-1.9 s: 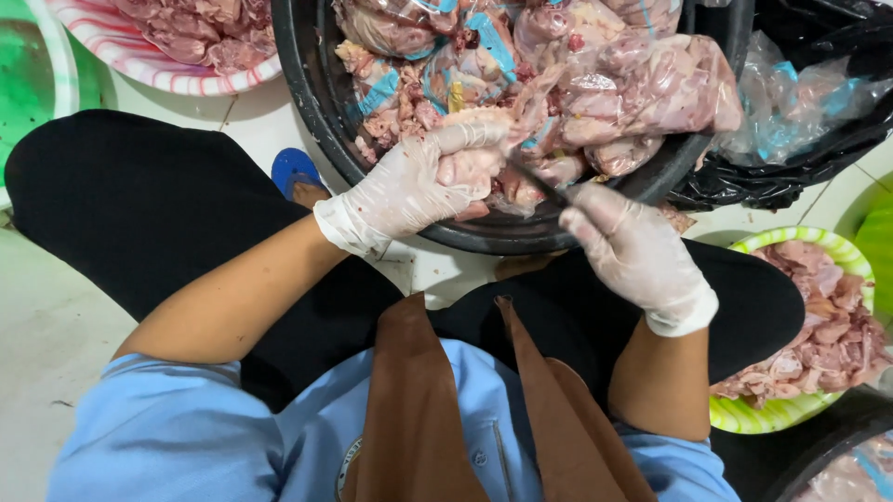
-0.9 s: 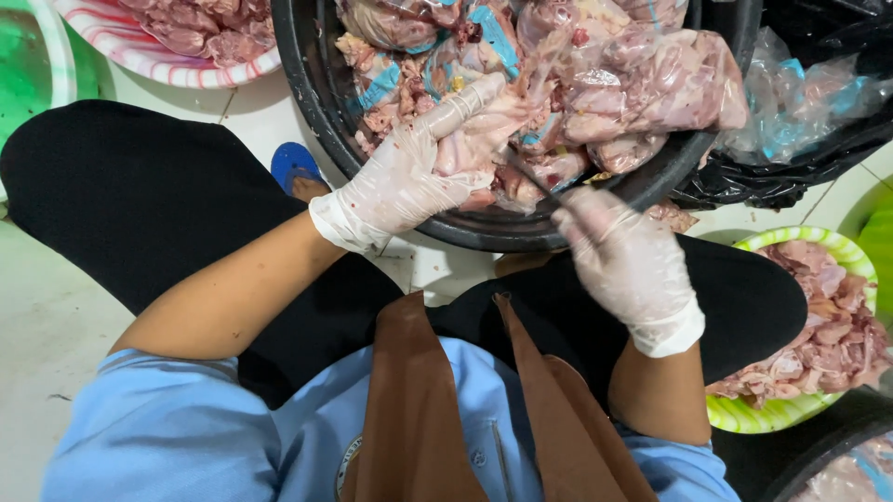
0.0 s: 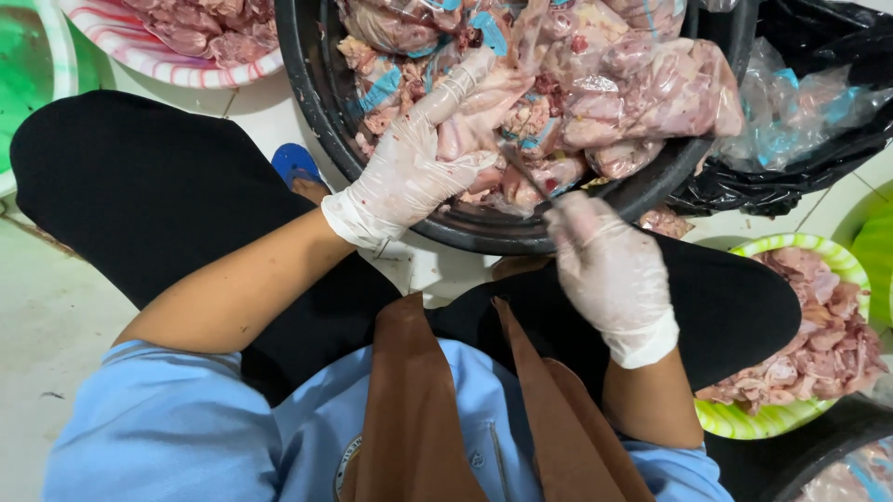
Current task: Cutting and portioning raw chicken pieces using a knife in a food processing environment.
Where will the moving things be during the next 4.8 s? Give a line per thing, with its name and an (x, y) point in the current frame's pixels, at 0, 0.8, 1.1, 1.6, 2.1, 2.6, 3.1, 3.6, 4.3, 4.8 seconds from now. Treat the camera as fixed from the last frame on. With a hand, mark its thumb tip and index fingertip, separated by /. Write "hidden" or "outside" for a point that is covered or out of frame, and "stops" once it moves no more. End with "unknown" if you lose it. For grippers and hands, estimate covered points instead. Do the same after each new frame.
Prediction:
kitchen knife: (530, 179) (541, 161) (523, 145) (535, 117) (549, 112) (503, 135) (489, 128) (579, 107) (663, 110) (540, 117)
raw chicken wing piece: (481, 114) (486, 119) (484, 121) (483, 123) (491, 121) (486, 122) (482, 120) (492, 130) (544, 148) (512, 147)
left hand: (452, 100)/(478, 62) (489, 158)/(471, 55) (478, 157)/(449, 67) (489, 135)/(491, 91) (474, 142)/(479, 96) (489, 140)/(478, 92) (471, 137)/(466, 90) (481, 121)/(474, 107) (437, 117)/(455, 103) (511, 169)/(503, 147)
right hand: (553, 227)/(559, 213) (551, 196)/(552, 162) (545, 200)/(547, 187) (546, 170)/(552, 161) (559, 164)/(557, 152) (509, 175)/(515, 153) (498, 176)/(503, 162) (533, 145)/(539, 141) (596, 122)/(599, 115) (514, 139)/(512, 120)

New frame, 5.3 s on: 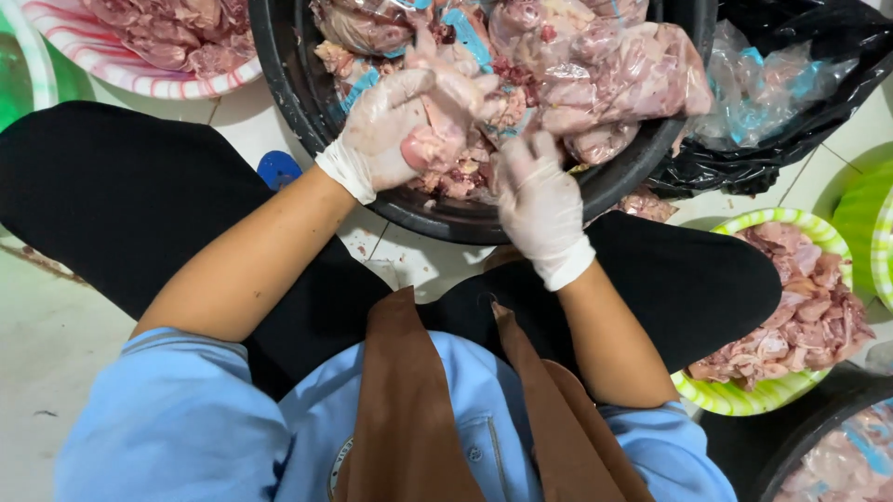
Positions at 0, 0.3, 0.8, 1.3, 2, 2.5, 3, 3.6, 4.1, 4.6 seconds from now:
kitchen knife: (505, 145) (479, 176) (499, 114) (491, 109) (529, 85) (478, 106) (549, 73) (607, 83) (542, 99) (549, 86)
raw chicken wing piece: (446, 105) (428, 91) (456, 117) (464, 137) (448, 157) (308, 59) hidden hidden hidden hidden
small raw chicken piece with skin: hidden hidden hidden hidden hidden hidden hidden (442, 136) (433, 123) (480, 99)
left hand: (432, 78)/(465, 70) (417, 63)/(458, 53) (443, 110)/(458, 117) (442, 124)/(454, 108) (439, 188)/(441, 163) (320, 106)/(306, 77) unknown
right hand: (495, 166)/(506, 154) (478, 196)/(472, 174) (518, 159)/(516, 171) (501, 150)/(501, 132) (482, 106)/(489, 119) (481, 134)/(484, 133) (541, 91)/(536, 90) (588, 79)/(594, 81) (537, 120)/(531, 110) (506, 106)/(526, 127)

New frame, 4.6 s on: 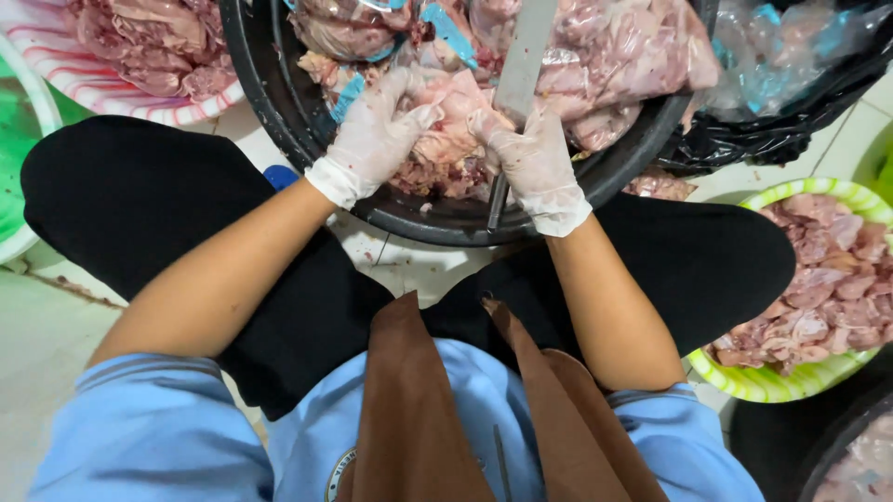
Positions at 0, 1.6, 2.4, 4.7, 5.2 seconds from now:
kitchen knife: (518, 86) (306, 143) (284, 140) (362, 201) (377, 159)
small raw chicken piece with skin: (449, 106) (314, 157) (316, 160) (346, 165) (294, 167)
left hand: (435, 108)/(425, 106) (308, 155)/(279, 142) (301, 156)/(304, 135) (300, 162)/(322, 155) (289, 186)/(291, 160)
right hand: (474, 112)/(498, 132) (336, 173)/(345, 174) (324, 168)/(318, 166) (403, 250)/(402, 229) (387, 207)/(391, 187)

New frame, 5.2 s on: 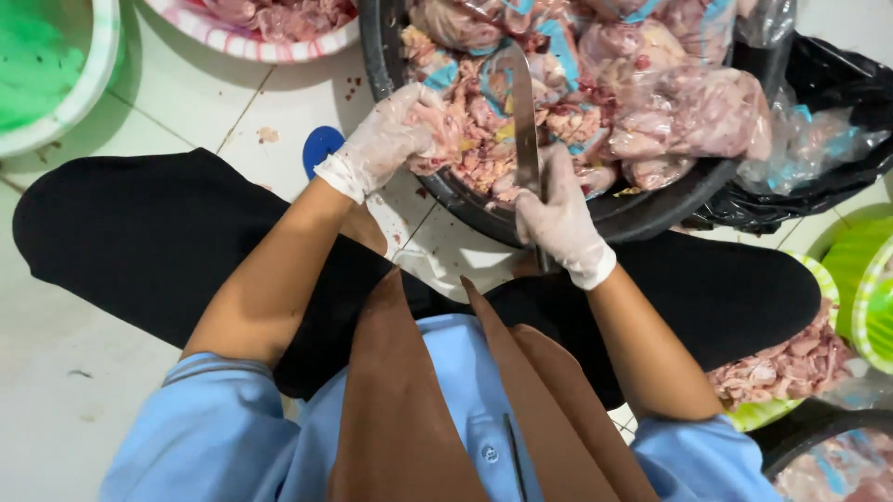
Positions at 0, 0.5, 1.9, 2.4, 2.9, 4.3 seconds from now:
kitchen knife: (527, 146) (536, 118) (621, 124) (610, 119) (608, 121) (565, 117)
small raw chicken piece with skin: (438, 132) (494, 139) (565, 133) (558, 121) (586, 148) (532, 131)
left hand: (424, 149)/(439, 126) (514, 168)/(509, 139) (574, 147)/(573, 133) (561, 141)/(576, 104) (608, 124)/(617, 131) (536, 116)/(536, 131)
right hand: (521, 193)/(533, 175) (553, 136)/(516, 149) (581, 135)/(577, 152) (571, 150)/(576, 140) (579, 153)/(581, 140) (575, 152)/(572, 120)

